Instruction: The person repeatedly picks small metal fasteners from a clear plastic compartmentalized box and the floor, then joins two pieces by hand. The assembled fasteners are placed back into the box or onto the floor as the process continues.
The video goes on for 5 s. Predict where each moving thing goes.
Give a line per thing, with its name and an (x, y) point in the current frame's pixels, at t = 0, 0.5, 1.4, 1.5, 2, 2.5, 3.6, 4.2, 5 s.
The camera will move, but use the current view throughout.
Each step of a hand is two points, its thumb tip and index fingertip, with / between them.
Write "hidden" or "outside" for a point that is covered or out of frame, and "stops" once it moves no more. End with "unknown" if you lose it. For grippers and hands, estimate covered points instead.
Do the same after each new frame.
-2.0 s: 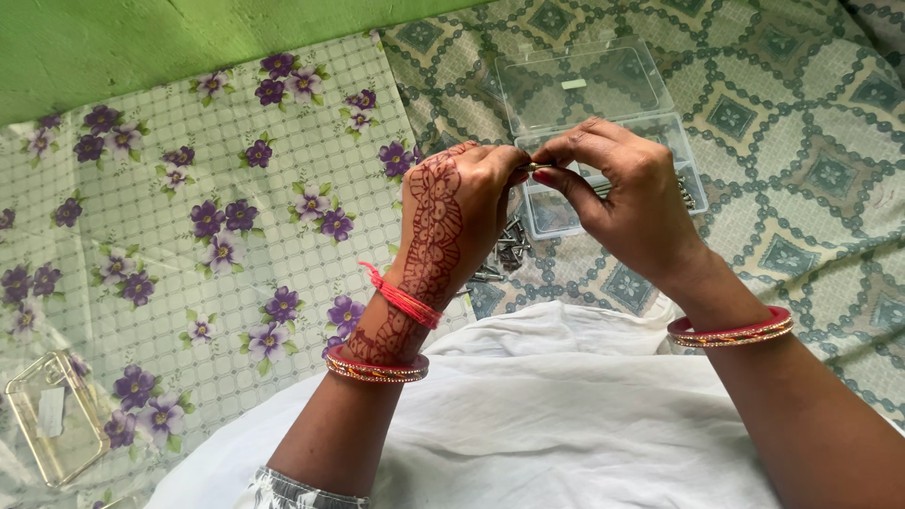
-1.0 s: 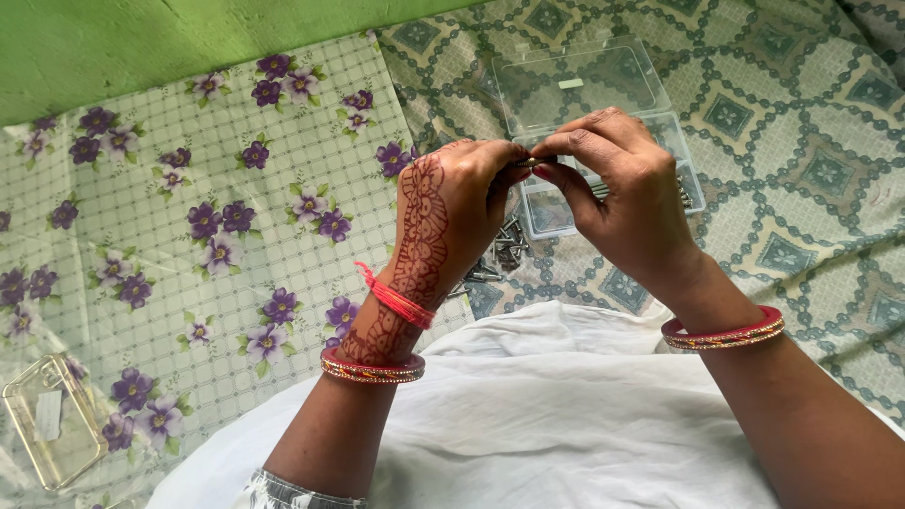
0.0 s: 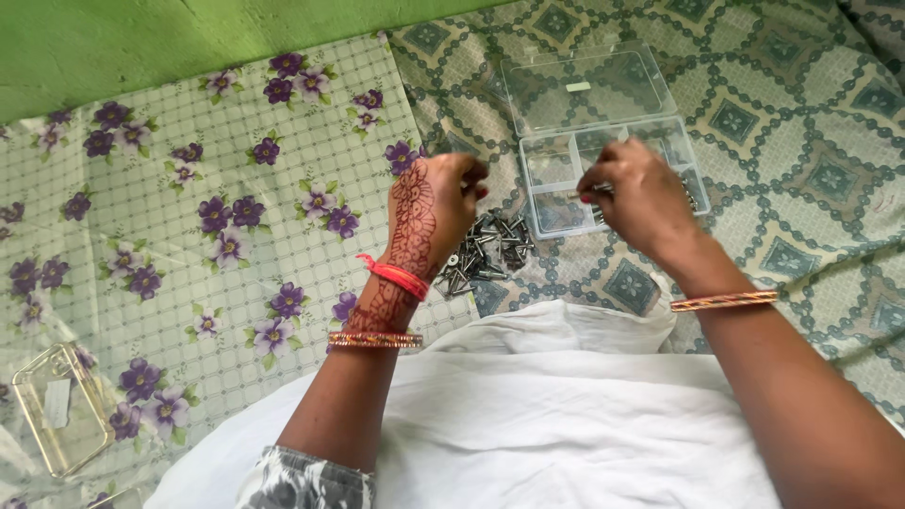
silver screw: (583, 194) (574, 227) hidden hidden hidden hidden (583, 231) stops
silver screw: hidden hidden hidden hidden hidden (533, 172) (542, 157) (544, 154) (549, 151)
small metal washer: hidden hidden hidden hidden hidden (533, 173) (542, 157) stops
left hand: (483, 180)/(484, 169) (416, 230)/(412, 213) (483, 270)/(489, 261) (480, 262)/(488, 259) (482, 230)/(477, 222) (521, 176)/(524, 159) (532, 163)/(533, 143) (524, 159)/(535, 141) (524, 155)/(535, 137)
right hand: (588, 198)/(582, 193) (592, 217)/(580, 223) (567, 207)/(562, 196) (566, 206)/(562, 196) (558, 201)/(558, 188) (544, 179)/(540, 165) (561, 164)/(557, 155) (563, 160)/(555, 156) (568, 157)/(556, 157)

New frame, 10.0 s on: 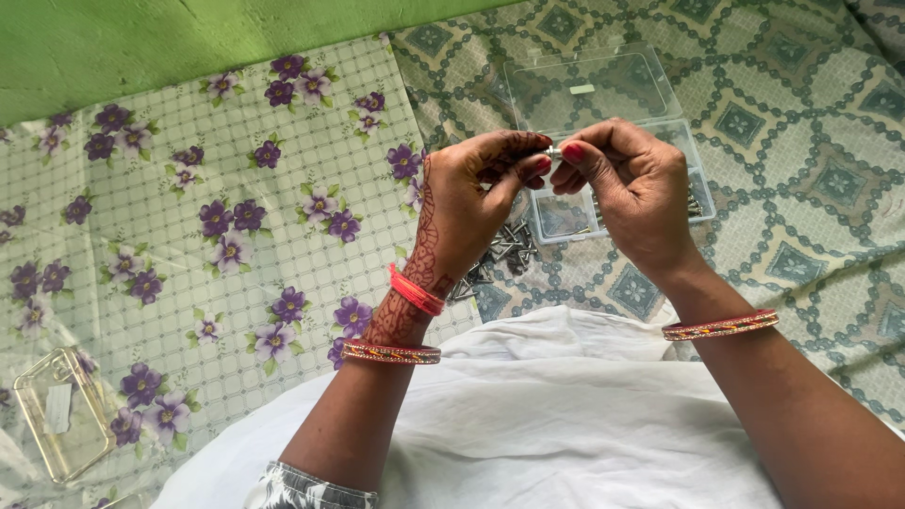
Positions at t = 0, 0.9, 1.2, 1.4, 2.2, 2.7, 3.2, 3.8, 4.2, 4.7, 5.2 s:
silver screw: (554, 154) (554, 146) (556, 143) (554, 145) (562, 147) (557, 146) (559, 152) (556, 150) (553, 154) (572, 215) (571, 220)
left hand: (537, 159)/(546, 138) (528, 149)/(536, 132) (528, 151)/(539, 132) (530, 150)/(535, 135) (535, 148)/(540, 133) (532, 149)/(538, 132) (533, 151)/(541, 136) (531, 149)/(538, 135) (542, 155)/(546, 144) (468, 205)/(478, 193) (462, 230)/(477, 200)
right hand: (571, 152)/(561, 149) (570, 154)/(564, 142) (575, 148)/(567, 147) (573, 151)/(569, 140) (577, 144)/(571, 148) (573, 150)/(564, 152) (573, 150)/(567, 144) (575, 148)/(566, 146) (569, 167)/(558, 149) (584, 209)/(577, 206) (584, 216)/(576, 216)

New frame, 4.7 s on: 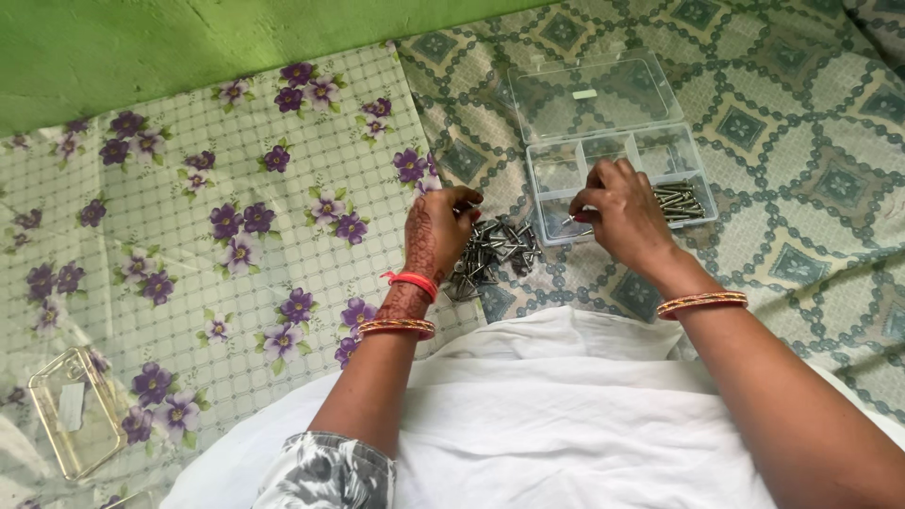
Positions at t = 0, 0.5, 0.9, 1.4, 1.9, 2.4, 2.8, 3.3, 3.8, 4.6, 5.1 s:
short silver screw: hidden hidden hidden hidden (526, 151) (547, 155) (546, 154) (546, 149) (549, 147) (593, 176) (601, 177)
left hand: (470, 210)/(479, 198) (464, 234)/(478, 205) (462, 226)/(475, 210) (463, 229)/(471, 222) (507, 150)/(514, 137) (528, 158)/(536, 140) (529, 154)/(536, 141) (529, 151)/(535, 138) (530, 150)/(537, 137) (572, 169)/(576, 166) (580, 170)/(584, 173)
right hand: (581, 214)/(574, 211) (581, 221)/(574, 220) (607, 217)/(577, 223) (569, 193)/(561, 186) (550, 173)/(541, 149) (555, 165)/(548, 150) (554, 165)/(547, 146) (558, 161)/(553, 144) (559, 157)/(552, 140) (598, 181)/(595, 171) (615, 186)/(609, 184)

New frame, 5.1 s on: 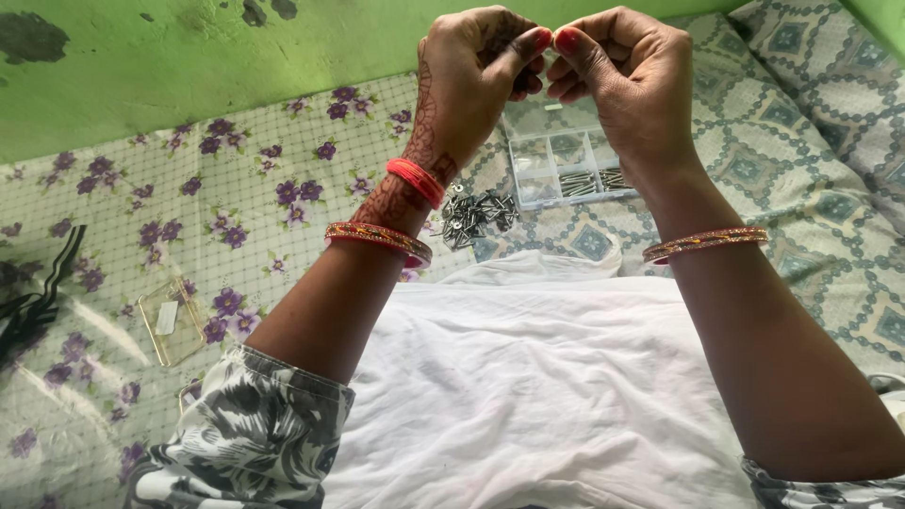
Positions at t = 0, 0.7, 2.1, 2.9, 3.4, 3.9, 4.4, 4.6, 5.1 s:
short silver screw: (552, 40) (584, 57) (623, 64) outside outside outside (533, 117) (538, 141) hidden
left hand: (535, 39)/(539, 44) (568, 47)/(570, 49) (611, 56)/(603, 84) outside outside outside (477, 94)/(478, 88) (446, 126)/(456, 125) (471, 171)/(486, 160)
right hand: (559, 39)/(556, 42) (591, 59)/(590, 48) (630, 70)/(633, 56) outside outside (529, 2)/outside (543, 114)/(529, 110) (546, 137)/(538, 134) (566, 141)/(550, 145)

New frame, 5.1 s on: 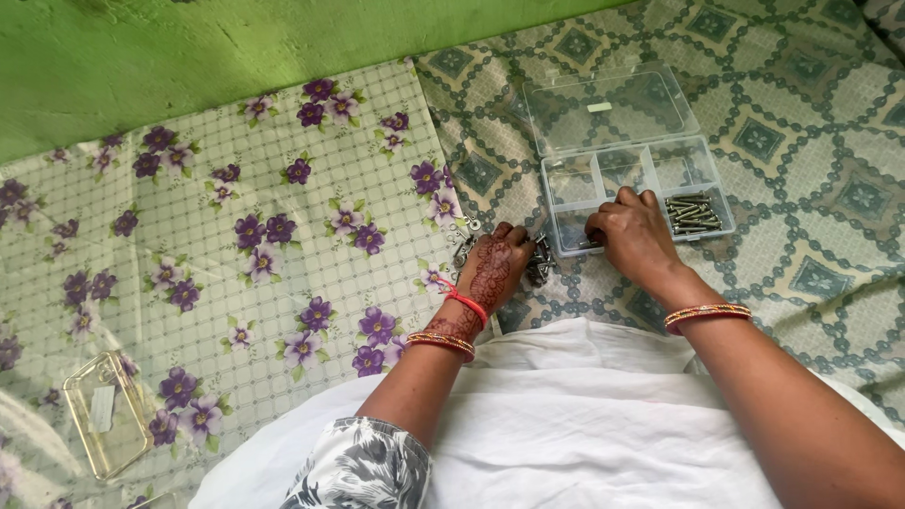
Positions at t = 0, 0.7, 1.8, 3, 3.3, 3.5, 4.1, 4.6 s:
left hand: (509, 261)/(525, 249) (511, 265)/(517, 261) (570, 163)/(573, 145) (569, 161)/(572, 144) (571, 161)/(577, 147) (567, 163)/(567, 146) (571, 161)/(574, 146) (564, 161)/(573, 144)
right hand: (608, 231)/(592, 235) (591, 215)/(587, 210) (593, 164)/(591, 151) (602, 164)/(600, 137) (596, 161)/(589, 146) stops

